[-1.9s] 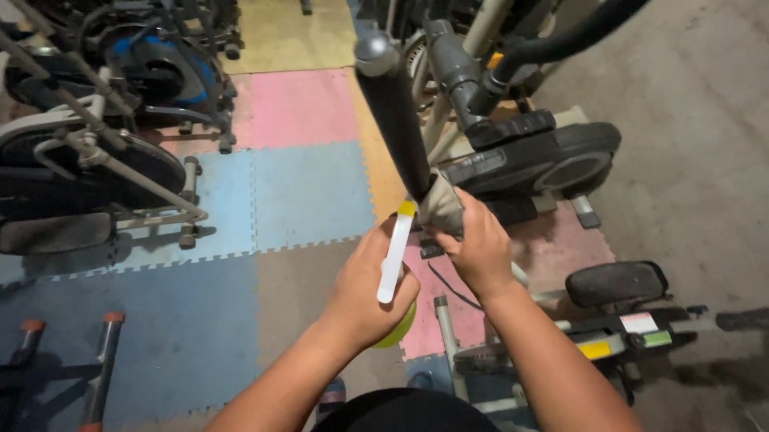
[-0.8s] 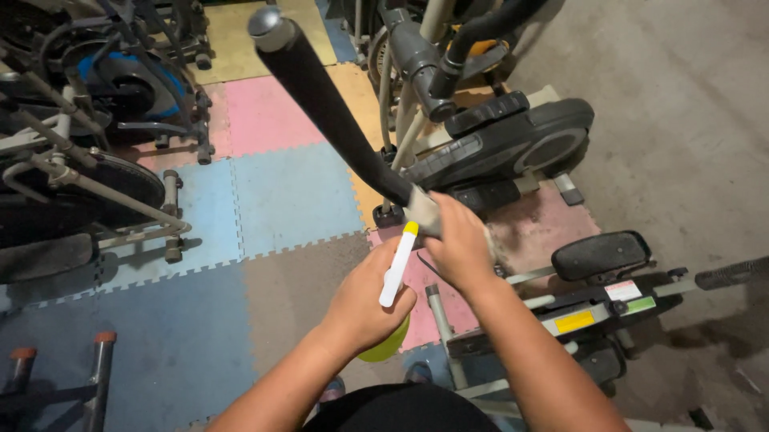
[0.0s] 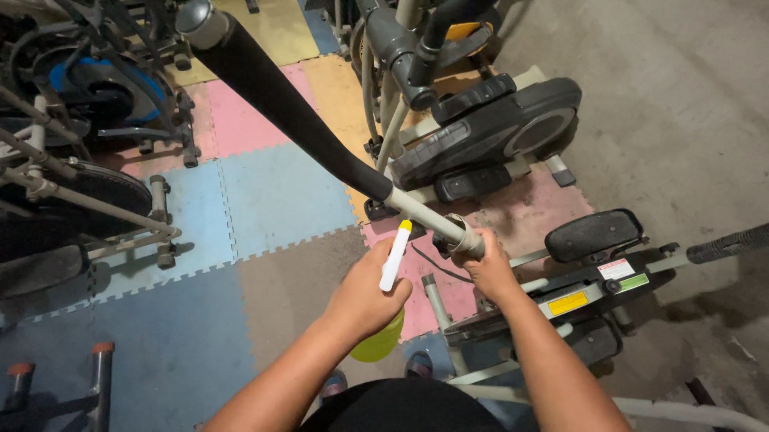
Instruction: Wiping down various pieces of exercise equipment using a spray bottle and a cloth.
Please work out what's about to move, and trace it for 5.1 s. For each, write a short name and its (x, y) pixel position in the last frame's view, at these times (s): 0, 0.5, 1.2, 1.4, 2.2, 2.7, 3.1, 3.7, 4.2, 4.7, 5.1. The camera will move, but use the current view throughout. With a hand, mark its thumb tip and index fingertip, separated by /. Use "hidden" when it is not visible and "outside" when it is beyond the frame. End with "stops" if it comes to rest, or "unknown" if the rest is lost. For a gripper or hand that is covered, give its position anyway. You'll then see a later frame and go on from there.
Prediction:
yellow-green spray bottle with white trigger head: (386, 294) (380, 298) (364, 301) (364, 299) (371, 304) (405, 294) (411, 287) (399, 287) (394, 300) (337, 309) (297, 316)
gray cleaning cloth: (463, 239) (461, 234) (443, 211) (448, 234) (426, 211) (453, 233) (459, 246) (463, 255) (444, 212) (446, 188) (340, 26)
left hand: (405, 281)/(401, 240) (398, 289)/(393, 244) (381, 290)/(378, 234) (378, 293)/(376, 237) (383, 300)/(392, 248) (416, 292)/(417, 244) (421, 284)/(421, 242) (412, 281)/(408, 240) (407, 295)/(408, 244) (352, 304)/(349, 246) (310, 306)/(309, 250)
right hand: (454, 259)/(469, 236) (458, 260)/(467, 232) (448, 249)/(432, 229) (450, 252)/(461, 221) (424, 234)/(433, 202) (442, 249)/(465, 225) (456, 263)/(466, 238) (458, 269)/(455, 247) (469, 240)/(451, 205) (489, 170)/(458, 155) (364, 73)/(334, 43)

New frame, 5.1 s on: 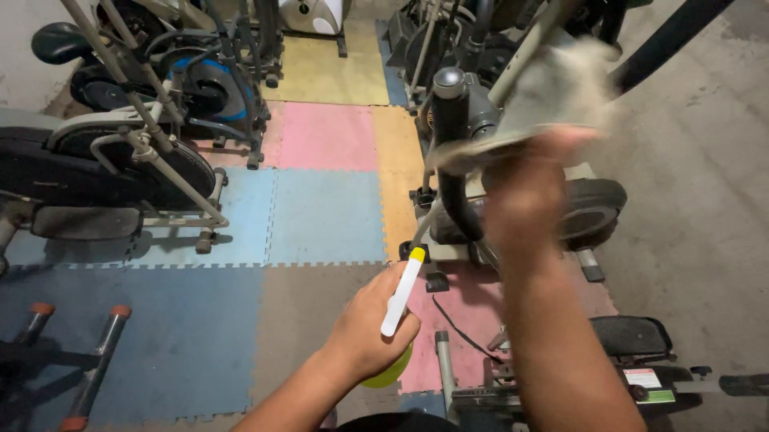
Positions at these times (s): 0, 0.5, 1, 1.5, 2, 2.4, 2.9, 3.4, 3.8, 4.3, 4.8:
yellow-green spray bottle with white trigger head: (394, 322) (360, 306) (377, 302) (435, 349) (493, 386) outside outside outside outside outside outside
gray cleaning cloth: (541, 106) (449, 170) (498, 251) (554, 404) outside outside outside outside hidden outside outside
left hand: (410, 316)/(415, 266) (372, 302)/(379, 248) (392, 301)/(407, 251) (444, 354)/(477, 318) (500, 398)/(542, 367) outside outside outside outside outside outside
right hand: (551, 143)/(525, 115) (429, 179)/(478, 151) (493, 273)/(515, 247) (599, 420)/(577, 398) outside outside unknown

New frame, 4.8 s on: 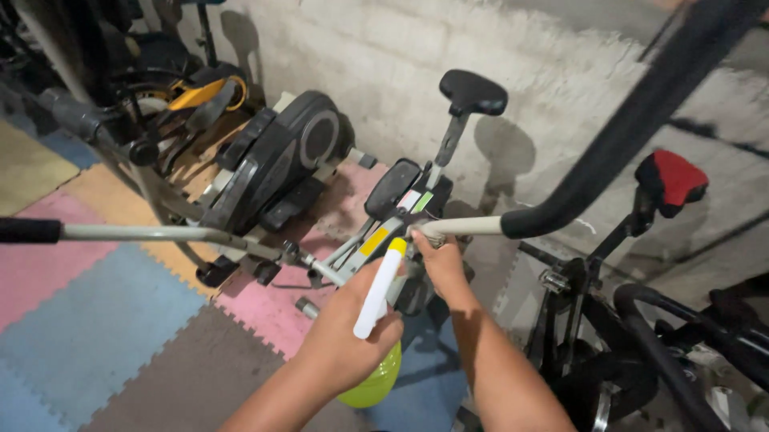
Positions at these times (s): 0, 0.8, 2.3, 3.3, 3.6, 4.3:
yellow-green spray bottle with white trigger head: (375, 322) (369, 299) (373, 310) (363, 339) (354, 358) (346, 377)
gray cleaning cloth: (427, 234) (450, 246) (520, 242) (411, 323) (446, 385) (439, 367)
left hand: (386, 323)/(404, 271) (382, 295)/(384, 257) (383, 314)/(387, 275) (374, 339)/(377, 309) (370, 350)/(370, 329) (362, 368)/(360, 352)
right hand: (417, 236)/(426, 235) (457, 238)/(470, 238) (546, 242)/(555, 244) (409, 316)/(422, 308) (445, 371)/(469, 372) (442, 351)/(457, 345)

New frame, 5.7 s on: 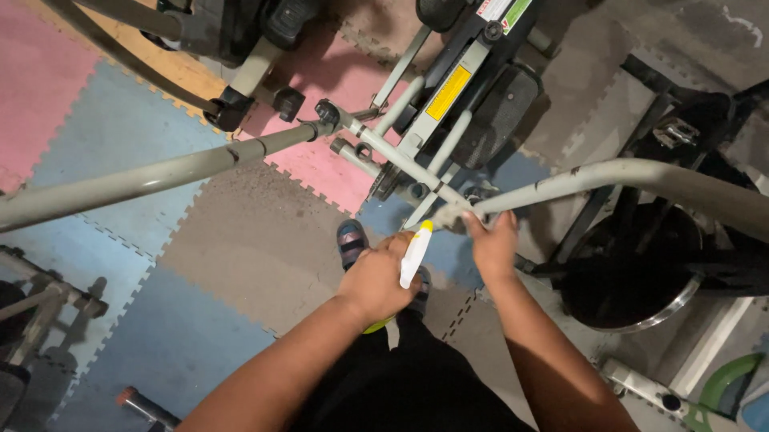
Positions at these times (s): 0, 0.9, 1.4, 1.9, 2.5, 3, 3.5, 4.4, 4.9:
yellow-green spray bottle with white trigger head: (401, 276) (417, 271) (420, 267) (431, 263) (474, 252) (567, 282) (576, 297) (496, 311) (434, 316)
gray cleaning cloth: (457, 211) (629, 155) (477, 186) (466, 184) outside outside hidden (759, 170) (527, 157)
left hand: (419, 278)/(412, 235) (427, 271)/(424, 223) (438, 270)/(429, 222) (453, 266)/(446, 216) (488, 262)/(499, 190) (588, 298)/(616, 207) (620, 312)/(603, 206) (536, 317)/(515, 227) (466, 317)/(446, 234)
right hand: (465, 214)/(499, 206) (659, 155)/(690, 146) (483, 173)/(500, 167) (465, 180)/(485, 169) outside outside unknown

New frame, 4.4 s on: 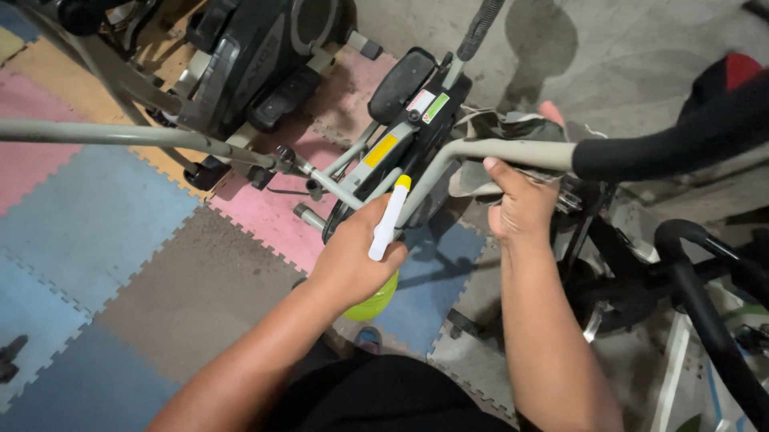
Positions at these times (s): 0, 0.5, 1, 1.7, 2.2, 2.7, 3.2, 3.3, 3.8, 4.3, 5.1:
yellow-green spray bottle with white trigger head: (379, 250) (340, 260) (327, 252) (321, 256) (308, 256) (337, 249) (353, 257) (351, 255) (317, 264) (294, 279) (260, 281)
gray cleaning cloth: (505, 154) (433, 189) (396, 263) (413, 241) (421, 246) (452, 199) (472, 187) (477, 188) (412, 228) (385, 263) (373, 271)
left hand: (401, 248)/(395, 196) (359, 255)/(355, 206) (345, 247)/(343, 201) (335, 252)/(338, 211) (319, 255)/(320, 215) (349, 245)/(356, 205) (367, 254)/(374, 212) (365, 254)/(371, 212) (336, 260)/(333, 217) (314, 273)/(307, 232) (279, 274)/(280, 235)
right hand: (469, 149)/(536, 116) (418, 208)/(444, 165) (402, 272)/(394, 262) (399, 271)/(392, 251) (403, 254)/(407, 246) (435, 207)/(441, 211) (465, 189)/(468, 191) (448, 194)/(454, 197) (391, 246)/(388, 246) (412, 266)/(402, 248) (396, 256)/(382, 261)

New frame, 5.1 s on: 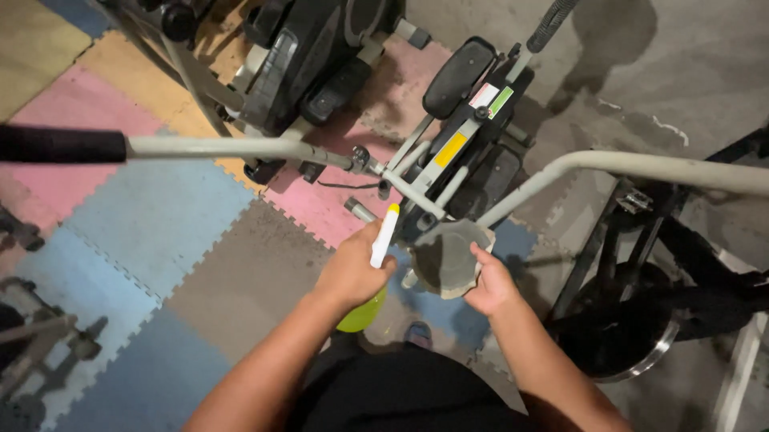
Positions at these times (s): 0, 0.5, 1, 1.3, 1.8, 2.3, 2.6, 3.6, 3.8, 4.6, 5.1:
yellow-green spray bottle with white trigger head: (373, 268) (341, 240) (373, 235) (381, 236) (398, 220) (412, 161) (408, 138) (394, 141) stops
gray cleaning cloth: (449, 257) (439, 243) (452, 223) (480, 191) (491, 167) (482, 143) (442, 173) (456, 138) (471, 128) (459, 136) (450, 136)
left hand: (395, 261)/(385, 223) (361, 233)/(363, 204) (388, 230)/(390, 212) (398, 228)/(395, 222) (410, 211)/(404, 206) (420, 161)/(420, 132) (420, 139)/(418, 108) (406, 139)/(402, 126) (402, 140)/(398, 131) stops
right hand: (475, 242)/(458, 247) (460, 233)/(450, 237) (469, 213)/(467, 217) (489, 179)/(493, 198) (497, 160)/(501, 172) (470, 151)/(478, 150) (415, 197)/(427, 172) (434, 154)/(448, 132) (455, 140)/(463, 119) (434, 151)/(444, 128) (432, 156)/(447, 133)

